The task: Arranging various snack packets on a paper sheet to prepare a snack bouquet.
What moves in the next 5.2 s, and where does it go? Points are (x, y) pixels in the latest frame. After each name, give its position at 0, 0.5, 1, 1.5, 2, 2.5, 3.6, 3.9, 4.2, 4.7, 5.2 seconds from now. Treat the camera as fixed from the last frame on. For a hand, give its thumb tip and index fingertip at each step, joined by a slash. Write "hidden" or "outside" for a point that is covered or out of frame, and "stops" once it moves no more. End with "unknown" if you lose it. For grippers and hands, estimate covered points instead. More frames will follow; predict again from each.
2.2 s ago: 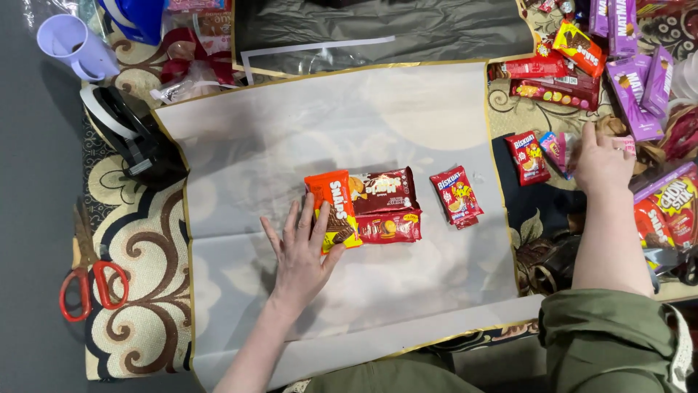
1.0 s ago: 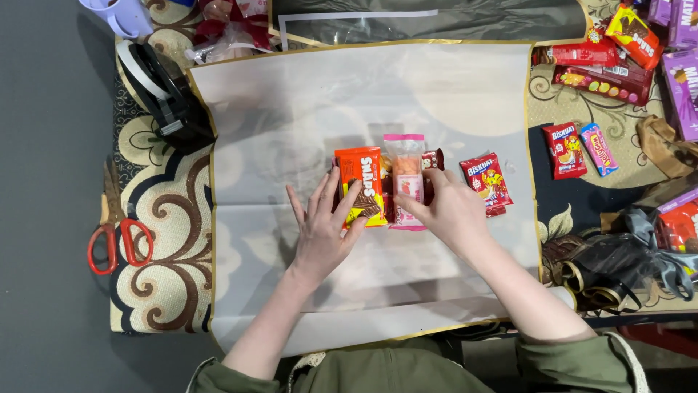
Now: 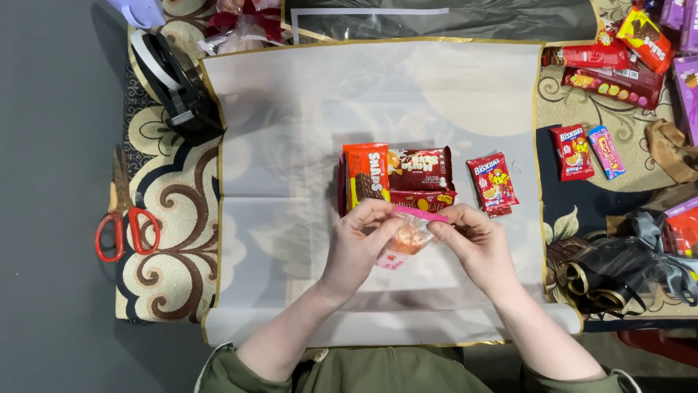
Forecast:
pink Kue Sachima packet: (406, 237) (404, 207) (408, 183) (398, 180) (400, 180) (400, 180) (409, 185) (416, 211) (424, 221) (419, 244) (403, 259)
left hand: (400, 222)/(397, 212) (398, 226)/(395, 198) (366, 210)/(363, 179) (366, 212)/(364, 182) (364, 213)/(364, 184) (364, 214)/(363, 184) (416, 225)/(393, 182) (409, 224)/(406, 203) (415, 226)/(411, 204) (403, 234)/(409, 226) (401, 263)/(397, 260)
right hand: (433, 225)/(433, 221) (411, 242)/(419, 214) (409, 200)/(413, 185) (399, 203)/(410, 174) (405, 200)/(409, 189) (401, 200)/(407, 189) (420, 227)/(421, 205) (445, 211)/(447, 193) (447, 216)/(451, 207) (435, 256)/(435, 227) (423, 275)/(420, 254)

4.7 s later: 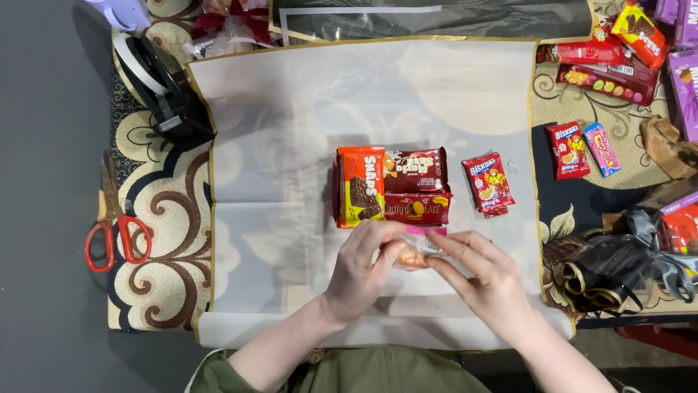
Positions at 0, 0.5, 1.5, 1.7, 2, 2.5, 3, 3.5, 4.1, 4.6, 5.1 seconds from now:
pink Kue Sachima packet: (414, 251) (398, 264) (413, 253) (416, 253) (414, 257) (439, 204) (403, 190) (403, 190) (403, 184) stops
red Biskuat packet: (489, 182) (489, 182) (489, 182) (489, 182) (489, 182) (489, 182) (489, 182) (489, 182) (488, 177) (537, 173) (530, 166)
small red JollyGum packet: (495, 213) (495, 213) (495, 213) (495, 213) (495, 213) (495, 213) (495, 213) (495, 213) (495, 213) (499, 181) (553, 150)
left hand: (398, 241)/(404, 233) (396, 269)/(393, 266) (386, 234)/(398, 222) (389, 227)/(402, 220) (382, 223)/(392, 213) (371, 212)/(373, 196) (372, 222)/(367, 189) (383, 222)/(370, 188) (410, 216)/(411, 188) stops
right hand: (431, 263)/(430, 233) (419, 281)/(416, 259) (425, 242)/(428, 202) (424, 246)/(428, 200) (420, 252)/(425, 203) (447, 189)/(459, 182) (402, 171)/(415, 155) (405, 173)/(422, 153) (493, 188)/(513, 170) (533, 185)/(546, 176) (531, 176)/(540, 166)

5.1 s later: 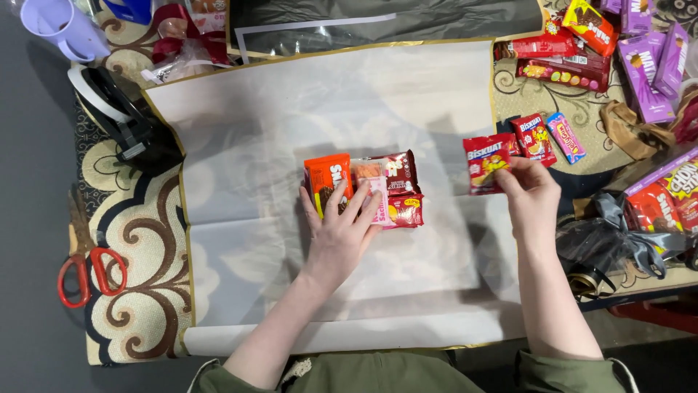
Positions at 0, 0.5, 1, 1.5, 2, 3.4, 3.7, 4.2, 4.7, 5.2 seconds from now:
red Biskuat packet: (490, 163) (403, 190) (401, 220) stops
red Biskuat packet: (534, 140) (534, 140) (534, 140) (539, 143) (408, 186) (402, 182) stops
small red JollyGum packet: (510, 145) (493, 150) stops
left hand: (380, 222)/(378, 195) (378, 222)/(376, 195) (378, 223)/(376, 196) (377, 225)/(376, 195) (376, 224)/(376, 196) (378, 223)/(378, 196) (376, 222)/(378, 195) (333, 209)/(310, 170) (336, 209)/(316, 170) (394, 236)/(395, 197)
right hand: (495, 172)/(503, 161) (414, 200)/(422, 185) (436, 180)/(440, 171) (533, 152)/(562, 141) (418, 192)/(428, 183) (403, 190)/(420, 169) (399, 190)/(417, 165) (422, 198)/(428, 176) (413, 202)/(416, 174) (411, 203)/(417, 174)

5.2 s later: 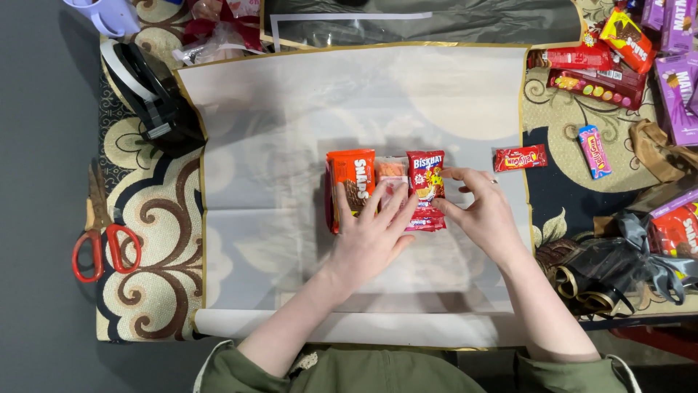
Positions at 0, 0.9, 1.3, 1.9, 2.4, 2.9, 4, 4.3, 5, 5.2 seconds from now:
red Biskuat packet: (426, 182) (426, 182) (428, 183) (428, 183) (426, 182) (426, 183) (419, 198) (435, 168) (425, 183) (423, 182)
left hand: (414, 236)/(421, 197) (408, 236)/(408, 200) (412, 215)/(423, 190) (429, 221)/(430, 187) (432, 224)/(426, 187) (412, 228)/(414, 195) (323, 191)/(324, 164) (326, 185)/(328, 160) (347, 202)/(334, 166) (346, 201)/(333, 166)
right hand: (434, 204)/(443, 175) (423, 205)/(421, 171) (452, 214)/(454, 216) (433, 224)/(441, 218) (439, 211)/(436, 189) (437, 212)/(436, 188) (393, 217)/(393, 170) (371, 226)/(367, 162) (433, 202)/(442, 171) (433, 201)/(440, 167)

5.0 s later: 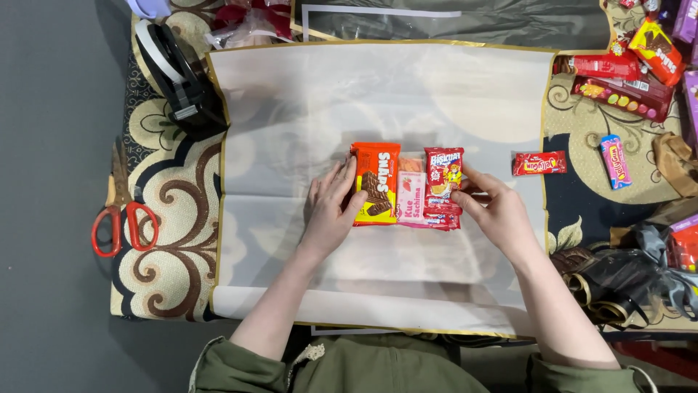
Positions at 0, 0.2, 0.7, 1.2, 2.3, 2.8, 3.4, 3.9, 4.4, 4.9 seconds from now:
strip of clear tape: hidden hidden hidden hidden hidden hidden hidden hidden (176, 112) (223, 202)
left hand: (366, 193)/(355, 157) (364, 191)/(354, 157) (427, 205)/(426, 154) (424, 209)/(421, 161) (344, 225)/(345, 211) (344, 228)/(343, 178) (365, 221)/(374, 194) (156, 101)/(164, 93) (167, 120)/(158, 139) (254, 267)/(256, 280)
right hand: (451, 199)/(462, 168) (451, 197)/(460, 164) (447, 197)/(464, 167) (448, 192)/(463, 166) (440, 235)/(451, 197) (441, 236)/(451, 196) (454, 237)/(466, 185) (484, 229)/(486, 202) (455, 238)/(445, 227) (260, 285)/(259, 264)

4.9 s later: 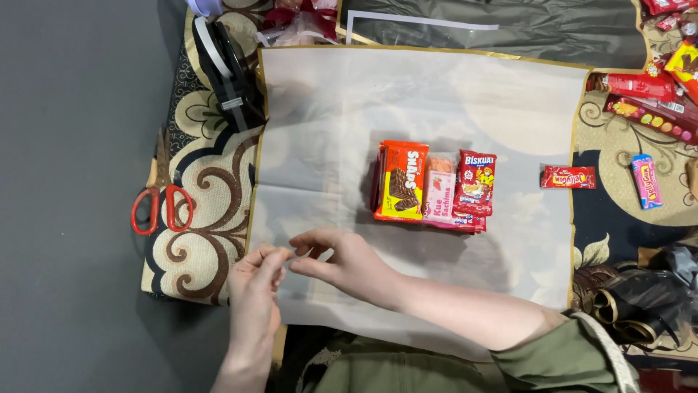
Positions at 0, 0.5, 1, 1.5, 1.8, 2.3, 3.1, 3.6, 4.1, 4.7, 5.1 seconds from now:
strip of clear tape: (262, 186) (262, 195) (270, 228) (275, 236) (287, 235) (410, 173) (439, 165) (431, 165) (419, 170) (405, 177) (407, 180)
left hand: (284, 250)/(285, 264) (281, 250)/(289, 265) (227, 112)/(240, 119) (240, 112)/(239, 114) (239, 124)/(236, 124) (269, 119)/(264, 116) (319, 147)/(307, 145) (319, 149)/(307, 147) (316, 155)/(307, 152) (325, 162)/(316, 159) (329, 168)/(321, 164)
right hand: (292, 266)/(290, 248) (293, 271)/(303, 285) (302, 338)/(312, 342) (310, 362)/(320, 363) (331, 344)/(339, 347) (565, 220)/(563, 231) (562, 182)/(570, 201) (552, 182)/(549, 188) (523, 186)/(551, 205) (483, 194)/(499, 204) (483, 197)/(493, 207)

